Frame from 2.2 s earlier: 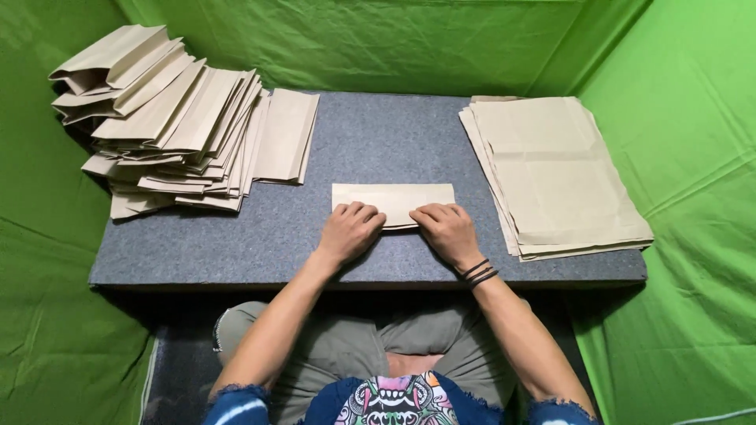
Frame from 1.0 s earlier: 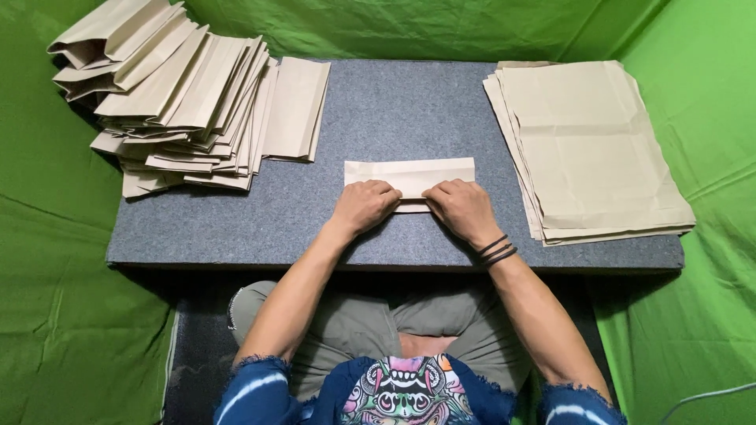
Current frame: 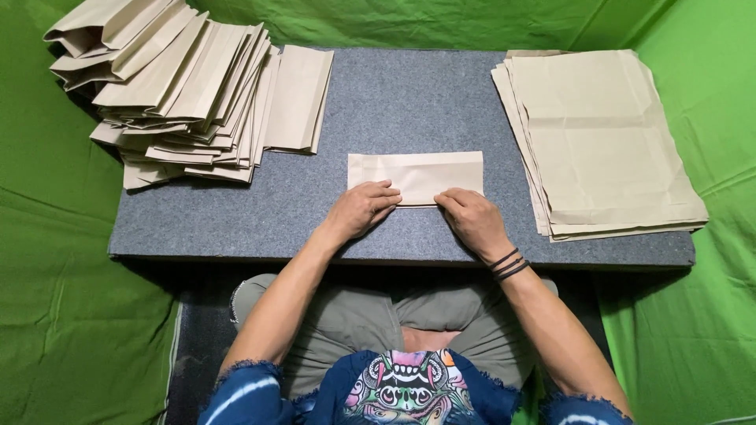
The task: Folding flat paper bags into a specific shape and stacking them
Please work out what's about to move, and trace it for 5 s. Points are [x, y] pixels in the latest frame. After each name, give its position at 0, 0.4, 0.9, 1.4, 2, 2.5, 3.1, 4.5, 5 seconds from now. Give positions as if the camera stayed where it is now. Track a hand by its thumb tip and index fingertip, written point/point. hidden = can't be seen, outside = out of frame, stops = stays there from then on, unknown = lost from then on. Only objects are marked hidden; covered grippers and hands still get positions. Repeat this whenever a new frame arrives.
left hand: [391, 205]/[399, 201] [390, 207]/[397, 202] [413, 197]/[405, 193] [435, 194]/[431, 191] [430, 197]/[428, 194] [430, 197]/[430, 195] [429, 206]/[435, 202] [390, 241]/[367, 200] [384, 238]/[365, 199]
right hand: [448, 202]/[439, 200] [453, 209]/[447, 200] [466, 204]/[461, 197] [464, 199]/[464, 193] [470, 199]/[469, 194] [477, 199]/[474, 195] [465, 208]/[457, 199] [475, 208]/[469, 196] [403, 211]/[395, 197]

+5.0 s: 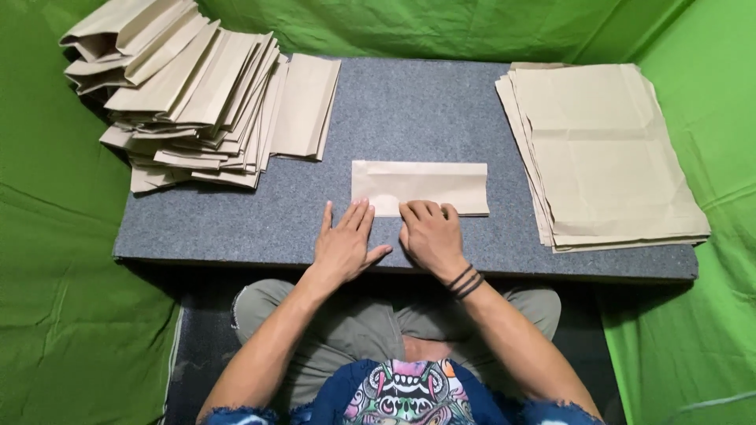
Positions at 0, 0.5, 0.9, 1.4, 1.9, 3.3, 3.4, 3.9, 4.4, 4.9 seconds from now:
folded brown paper bag: [419, 189] [421, 191] [419, 192] [422, 191] [421, 191] [417, 193] [418, 193] [421, 191] [425, 204] [402, 144]
left hand: [389, 248]/[371, 209] [402, 243]/[373, 212] [463, 246]/[462, 217] [393, 226]/[377, 216] [428, 204]/[410, 172] [384, 202]/[355, 174] [384, 202]/[355, 175] [378, 178]/[359, 155] [382, 198]/[368, 186] [348, 152]/[342, 148]
right hand: [408, 222]/[400, 207] [483, 219]/[476, 209] [489, 224]/[482, 211] [479, 216]/[482, 209] [475, 220]/[480, 210] [462, 197]/[480, 180] [461, 197]/[482, 179] [462, 198]/[484, 179] [466, 198]/[487, 173] [472, 195]/[490, 175]

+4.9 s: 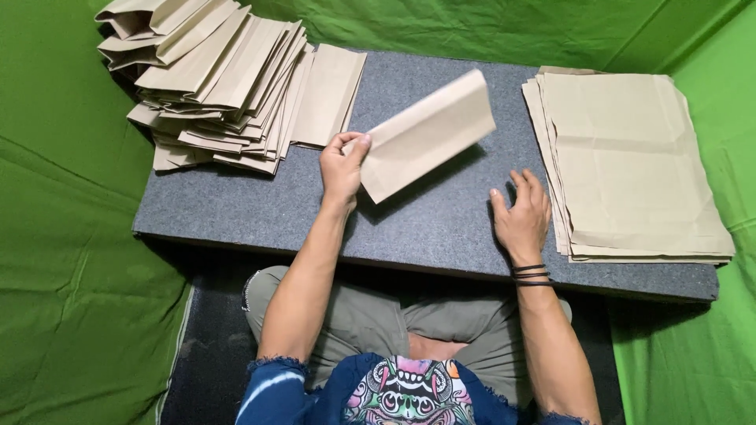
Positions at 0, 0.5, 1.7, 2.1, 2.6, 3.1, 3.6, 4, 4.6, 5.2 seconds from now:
folded brown paper bag: [425, 135] [411, 149] [415, 151] [429, 174] [422, 178] [421, 189] [429, 163] [444, 184] [467, 229] [473, 244]
left hand: [369, 139]/[363, 135] [421, 209]/[421, 196] [402, 208]/[414, 187] [433, 246]/[437, 216] [431, 272]/[438, 225] [403, 235]/[415, 231] [337, 163]/[342, 160] [370, 181]/[343, 157] [441, 231]/[450, 228] [452, 255]/[461, 244]
right hand: [491, 193]/[511, 174] [486, 197]/[500, 183] [485, 199]/[496, 185] [483, 201]/[493, 185] [483, 201]/[493, 186] [485, 200]/[495, 186] [543, 173]/[517, 152] [504, 186]/[519, 173] [492, 227]/[497, 229] [493, 241]/[496, 244]

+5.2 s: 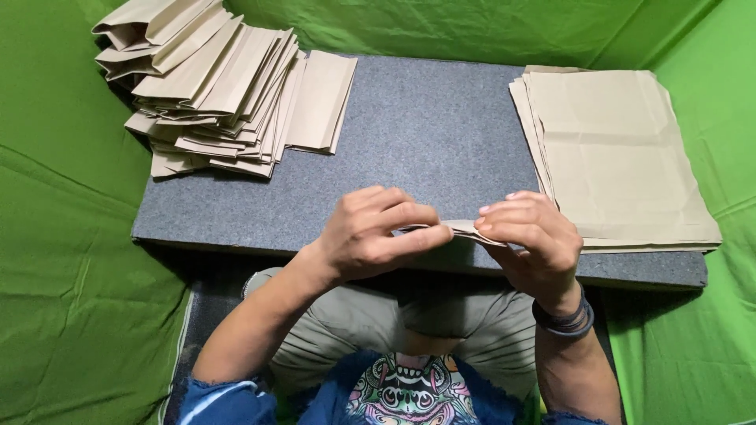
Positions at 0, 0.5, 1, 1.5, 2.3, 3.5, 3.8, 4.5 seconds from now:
folded brown paper bag: [455, 230] [462, 235] [464, 239] [465, 239] [465, 247] [457, 243] [457, 237] [457, 250]
left hand: [433, 239]/[442, 230] [437, 253]/[436, 229] [444, 247]/[446, 240] [449, 246]/[448, 234] [444, 246]/[441, 232] [439, 214]/[437, 205] [430, 203]/[432, 201] [433, 219]/[427, 216]
right hand: [475, 228]/[478, 230] [492, 235]/[498, 234] [491, 232]/[493, 236] [514, 250]/[497, 236] [502, 241]/[505, 238] [498, 223]/[509, 230] [490, 229]/[507, 230] [463, 282]/[471, 207]

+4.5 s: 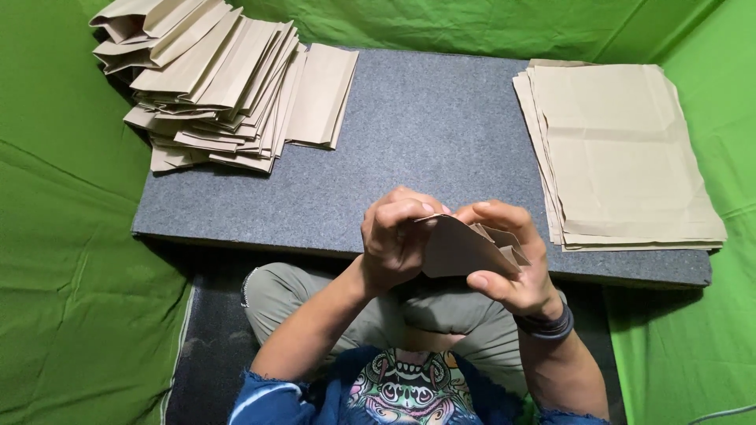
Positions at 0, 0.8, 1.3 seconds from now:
left hand: [437, 217]/[431, 213] [429, 208]/[426, 202] [441, 207]/[438, 184]
right hand: [466, 280]/[476, 205] [475, 232]/[484, 201] [474, 224]/[488, 205]

